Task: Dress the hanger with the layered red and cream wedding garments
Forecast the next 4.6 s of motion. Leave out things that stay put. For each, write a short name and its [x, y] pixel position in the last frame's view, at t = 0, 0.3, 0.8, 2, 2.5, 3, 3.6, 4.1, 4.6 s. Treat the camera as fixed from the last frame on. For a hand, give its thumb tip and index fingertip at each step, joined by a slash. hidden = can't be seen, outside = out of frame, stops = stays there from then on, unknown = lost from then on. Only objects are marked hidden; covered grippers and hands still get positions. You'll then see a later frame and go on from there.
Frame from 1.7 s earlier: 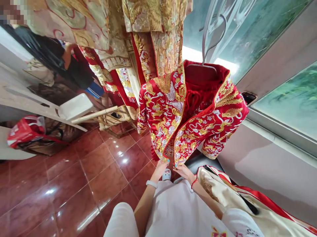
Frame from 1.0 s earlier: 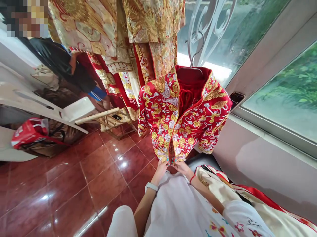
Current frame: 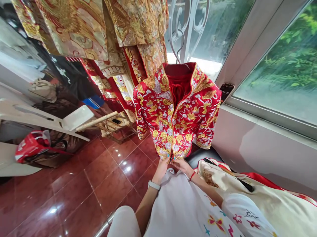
right hand: [173, 161]/[172, 158] [172, 161]/[172, 158] [171, 161]/[171, 158] [169, 161]/[169, 159] [169, 160]/[170, 156] [172, 154]/[172, 151] stops

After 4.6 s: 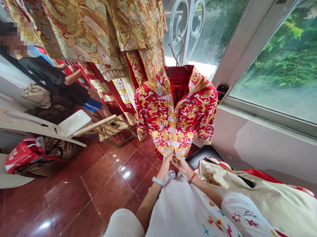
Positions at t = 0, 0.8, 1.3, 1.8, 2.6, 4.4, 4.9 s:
right hand: [174, 157]/[174, 153] [175, 157]/[175, 153] [175, 155]/[176, 152] [179, 152]/[179, 152] [176, 155]/[176, 154] [174, 152]/[173, 151] [172, 152]/[170, 152]

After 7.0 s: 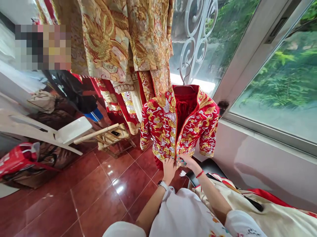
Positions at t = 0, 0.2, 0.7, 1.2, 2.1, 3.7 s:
red jacket with gold embroidery: [177, 128] [180, 127] [185, 127] [192, 127] [180, 126] [180, 117]
left hand: [174, 163]/[176, 164] [176, 160]/[177, 162] [181, 152]/[182, 151] [185, 140]/[185, 140] unknown
right hand: [175, 155]/[180, 159] [177, 147]/[182, 150] [186, 138]/[190, 141] [188, 132]/[193, 136] [208, 102]/[206, 102] [210, 100]/[206, 107]

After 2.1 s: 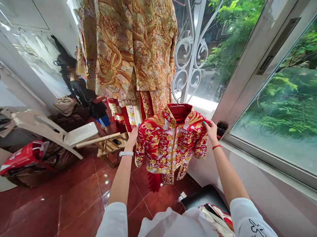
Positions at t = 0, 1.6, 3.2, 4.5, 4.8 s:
red jacket with gold embroidery: [172, 143] [170, 135] [172, 137] [173, 133] [173, 133]
right hand: [204, 122]/[203, 121] [206, 120]/[203, 126] [187, 152]/[190, 147] outside [248, 221]/[255, 232]

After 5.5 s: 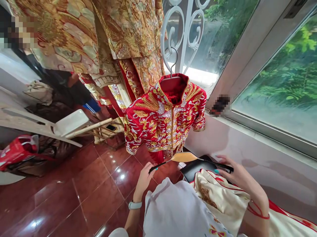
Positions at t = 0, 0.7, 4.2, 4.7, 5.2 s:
wooden hanger with black arms: [184, 157] [186, 108] [171, 86] stops
cream skirt with red trim: [223, 199] [223, 199] hidden [208, 194] [194, 199]
left hand: [155, 168]/[155, 172] [145, 125]/[143, 127] unknown
right hand: [215, 167]/[215, 160] [182, 74]/[185, 76] unknown

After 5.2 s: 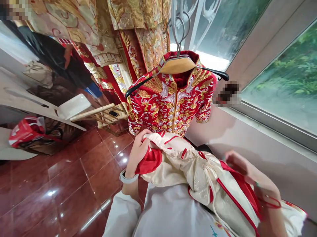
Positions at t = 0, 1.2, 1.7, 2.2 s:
cream skirt with red trim: [196, 172] [194, 172] [202, 170] [200, 172]
right hand: [246, 175]/[225, 162] [203, 162]/[201, 160] [214, 158]/[212, 155] [212, 160]/[209, 159]

